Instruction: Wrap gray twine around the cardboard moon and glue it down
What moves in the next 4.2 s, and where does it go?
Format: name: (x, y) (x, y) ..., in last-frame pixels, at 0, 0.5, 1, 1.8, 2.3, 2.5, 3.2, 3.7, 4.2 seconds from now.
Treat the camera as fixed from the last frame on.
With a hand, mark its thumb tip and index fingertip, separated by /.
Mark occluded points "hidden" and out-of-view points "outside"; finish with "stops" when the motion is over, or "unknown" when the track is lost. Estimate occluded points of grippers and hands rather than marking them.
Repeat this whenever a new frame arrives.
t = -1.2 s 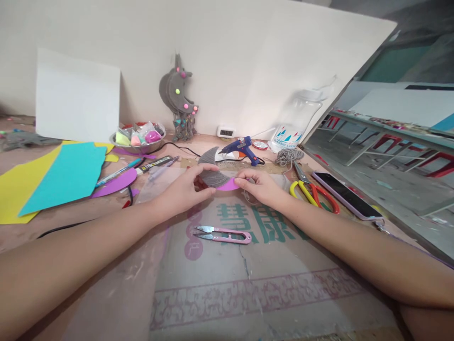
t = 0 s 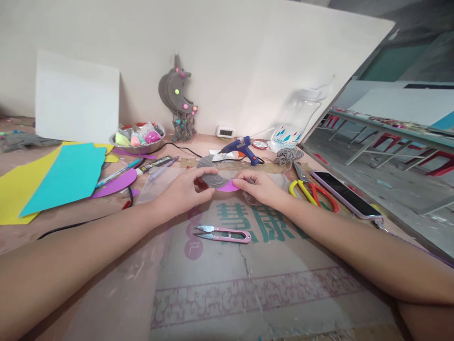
gray twine strand: (246, 195) (246, 195) (246, 193) (238, 178) (238, 178) (238, 182) (240, 187) (247, 188) (248, 189)
left hand: (214, 189)/(218, 174) (212, 189)/(218, 175) (208, 174)/(209, 165) (205, 172)/(207, 162) (204, 173)/(207, 162) (205, 173)/(207, 162) (206, 171)/(207, 167) (210, 173)/(205, 171) (208, 173)/(204, 173)
right hand: (233, 181)/(238, 189) (233, 181)/(238, 189) (236, 178)/(236, 180) (245, 174)/(244, 165) (245, 173)/(243, 168) (249, 175)/(243, 179) (234, 185)/(234, 187) (233, 189)/(233, 191) (235, 188)/(232, 188)

